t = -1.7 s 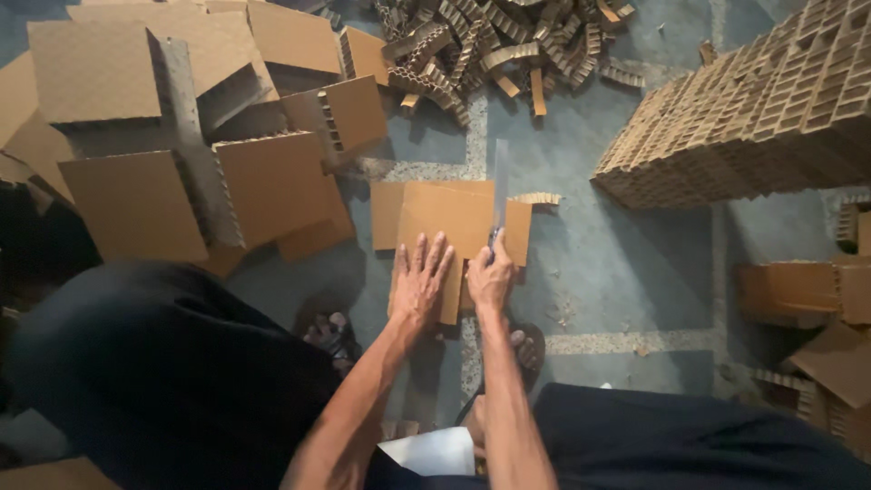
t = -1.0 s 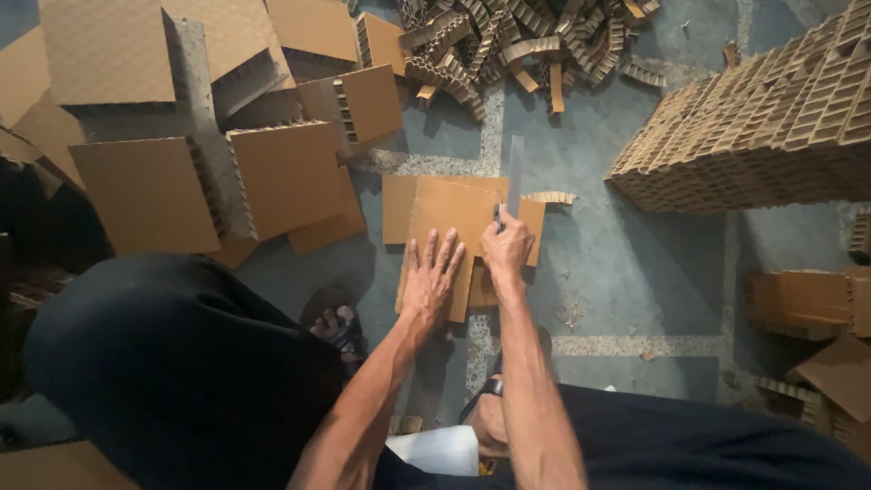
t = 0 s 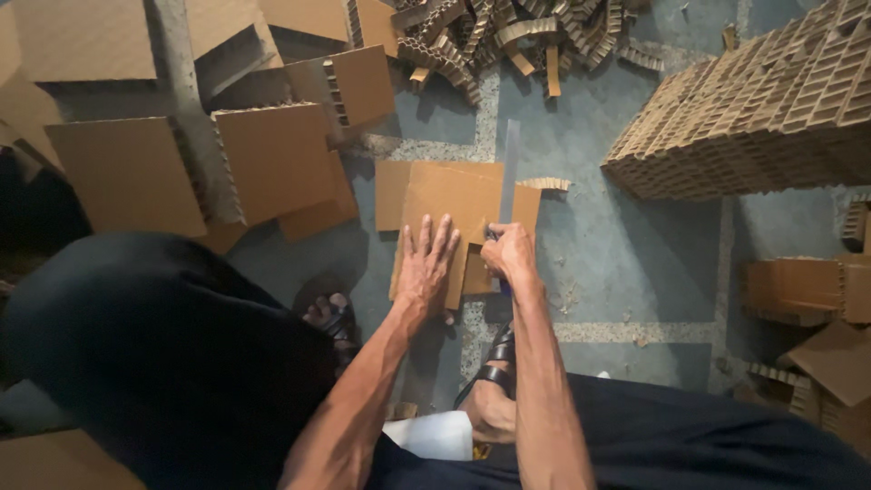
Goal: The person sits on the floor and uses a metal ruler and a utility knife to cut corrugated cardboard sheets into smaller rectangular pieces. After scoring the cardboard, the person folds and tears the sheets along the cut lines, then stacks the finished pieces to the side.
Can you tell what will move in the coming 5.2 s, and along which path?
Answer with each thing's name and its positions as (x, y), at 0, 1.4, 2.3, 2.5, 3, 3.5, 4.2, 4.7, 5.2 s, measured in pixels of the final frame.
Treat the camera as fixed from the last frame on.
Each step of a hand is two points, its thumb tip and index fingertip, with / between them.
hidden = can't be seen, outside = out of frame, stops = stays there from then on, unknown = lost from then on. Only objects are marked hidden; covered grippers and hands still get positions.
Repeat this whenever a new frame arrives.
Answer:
long-bladed knife with dark handle: (506, 211) (508, 200) (523, 239) (537, 241) (549, 264) (559, 291) (724, 432) stops
scored honeycomb cardboard piece: (446, 215) (448, 215) (450, 214) (455, 221) (452, 219) (453, 177) (473, 245) (474, 246) (523, 267)
left hand: (447, 322)/(455, 230) (447, 283)/(458, 228) (449, 283)/(456, 227) (465, 277)/(413, 219) (415, 222)/(405, 219) (409, 211)/(410, 205) (461, 225)/(454, 213) (483, 237)/(481, 229) (533, 262)/(515, 237)
right hand: (492, 243)/(490, 227) (479, 216)/(491, 197) (496, 263)/(500, 252) (499, 263)/(521, 255) (497, 277)/(513, 271) (525, 253)/(524, 241) (600, 257)/(574, 239) (565, 240)/(573, 225) (602, 235)/(568, 224)

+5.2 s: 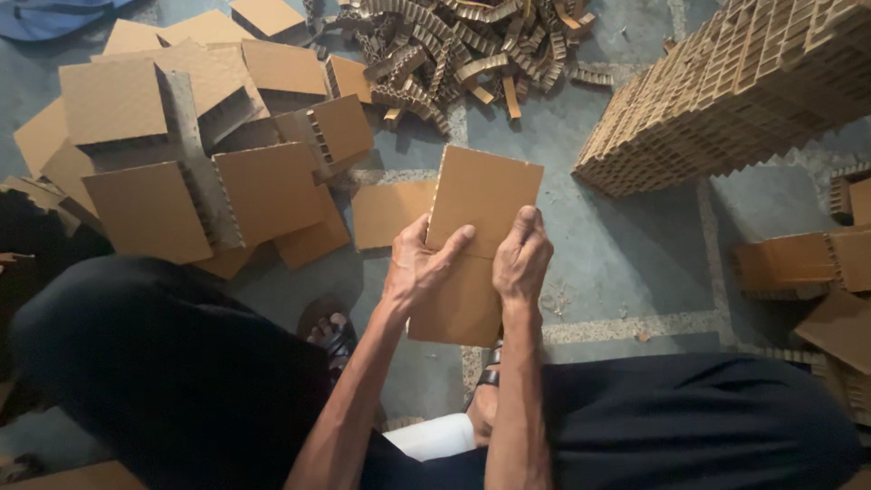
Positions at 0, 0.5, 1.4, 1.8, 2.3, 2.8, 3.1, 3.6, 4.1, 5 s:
scored honeycomb cardboard piece: (474, 245) (476, 253) (484, 260) (465, 243) (459, 282) (473, 288) (474, 282) (462, 287) (463, 273) (458, 272)
torn honeycomb cardboard strip: hidden hidden hidden hidden hidden hidden hidden (471, 232) (501, 209) (515, 185)
left hand: (471, 231)/(460, 218) (468, 234)/(459, 215) (476, 236)/(483, 233) (457, 232)/(433, 188) (466, 297)/(455, 270) (488, 316)/(479, 290) (487, 321)/(480, 289) (465, 306)/(456, 279) (471, 308)/(460, 280) (446, 305)/(451, 273)
right hand: (529, 204)/(510, 206) (538, 209)/(505, 209) (565, 215)/(517, 199) (510, 214)/(516, 188) (459, 260)/(473, 227) (501, 219)/(503, 245) (528, 201)/(504, 230) (486, 229)/(490, 245) (548, 212)/(507, 226) (545, 207)/(515, 245)

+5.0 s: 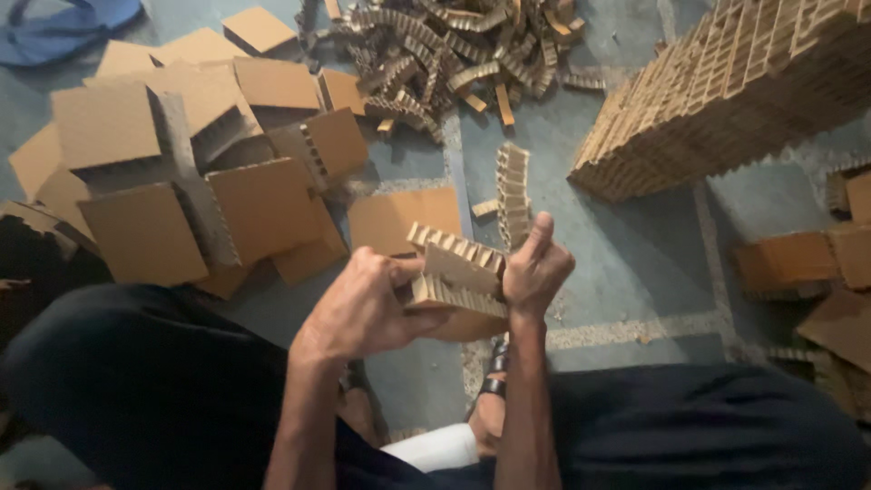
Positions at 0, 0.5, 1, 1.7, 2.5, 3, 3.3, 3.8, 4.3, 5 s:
scored honeycomb cardboard piece: (456, 283) (443, 287) (462, 285) (430, 324) (449, 271) (455, 260) (459, 259) (446, 255) (436, 256) (440, 261)
torn honeycomb cardboard strip: (512, 193) (482, 222) (485, 199) stops
torn honeycomb cardboard strip: hidden (499, 263) (576, 259) hidden hidden hidden hidden hidden hidden hidden
short cardboard offcut: hidden hidden hidden hidden hidden hidden hidden hidden (460, 244) (478, 250)
left hand: (444, 316)/(449, 284) (425, 308)/(431, 267) (429, 320)/(437, 283) (427, 326)/(429, 294) (444, 270)/(436, 235) (447, 273)/(441, 248) (450, 265)/(436, 256) (463, 255)/(422, 268) (468, 272)/(439, 263) (467, 305)/(454, 281)
right hand: (542, 215)/(512, 253) (519, 233)/(506, 255) (636, 260)/(578, 265) (554, 225)/(556, 189) (504, 279)/(502, 229) (513, 226)/(499, 211) (519, 220)/(505, 204) (499, 224)/(508, 214) (480, 222)/(473, 232) (465, 248)/(474, 244)

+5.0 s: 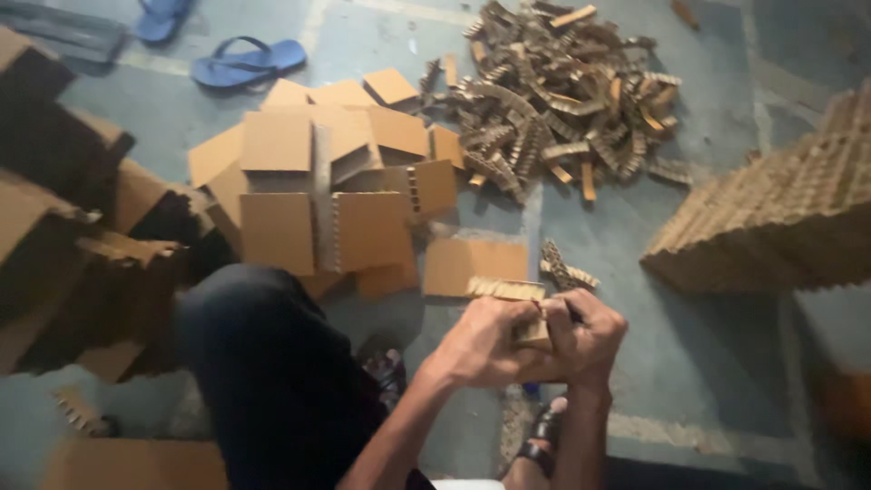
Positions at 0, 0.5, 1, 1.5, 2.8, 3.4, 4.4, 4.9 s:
long-bladed knife with dark handle: (533, 269) (533, 269) (533, 269) (533, 269) (533, 269) (533, 269) (529, 295) (510, 300)
scored honeycomb cardboard piece: (520, 310) (508, 294) (493, 263) (498, 272) (480, 241) (318, 186) (382, 291) (394, 290)
torn honeycomb cardboard strip: (555, 265) (555, 265) (555, 265) (561, 272) hidden (667, 163) stops
short cardboard offcut: (558, 308) (651, 340) hidden hidden hidden hidden hidden hidden
left hand: (540, 357)/(530, 332) (505, 330)/(506, 288) (475, 294)/(487, 225) (479, 293)/(485, 229) (435, 265)/(414, 197) (354, 222)/(292, 184) (477, 304)/(463, 308) (499, 286)/(488, 265)
right hand: (547, 303)/(553, 302) (714, 312)/(656, 337) (615, 269)/(633, 269) (555, 297)/(578, 272) (553, 285)/(543, 277) (368, 228)/(372, 246) (507, 324)/(530, 306) (500, 291)/(484, 271)

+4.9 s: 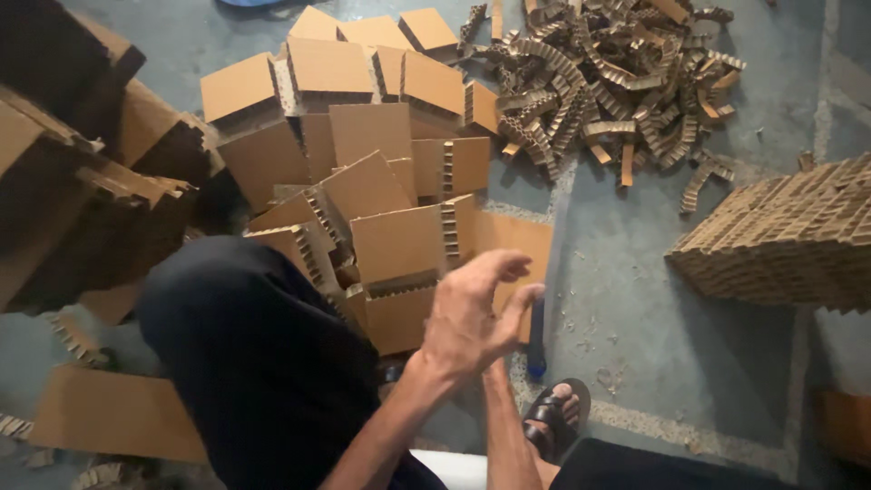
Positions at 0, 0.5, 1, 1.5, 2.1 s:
scored honeycomb cardboard piece: (406, 265) (368, 221) (361, 225) (341, 229) (315, 143)
left hand: (531, 289)/(520, 262) (507, 277)/(499, 257) (509, 270)/(502, 250) (512, 266)/(507, 246) (494, 254)/(480, 232)
right hand: (522, 286)/(508, 261) (514, 285)/(511, 264) (510, 283)/(504, 261) (500, 271)/(490, 247) (498, 255)/(486, 228)

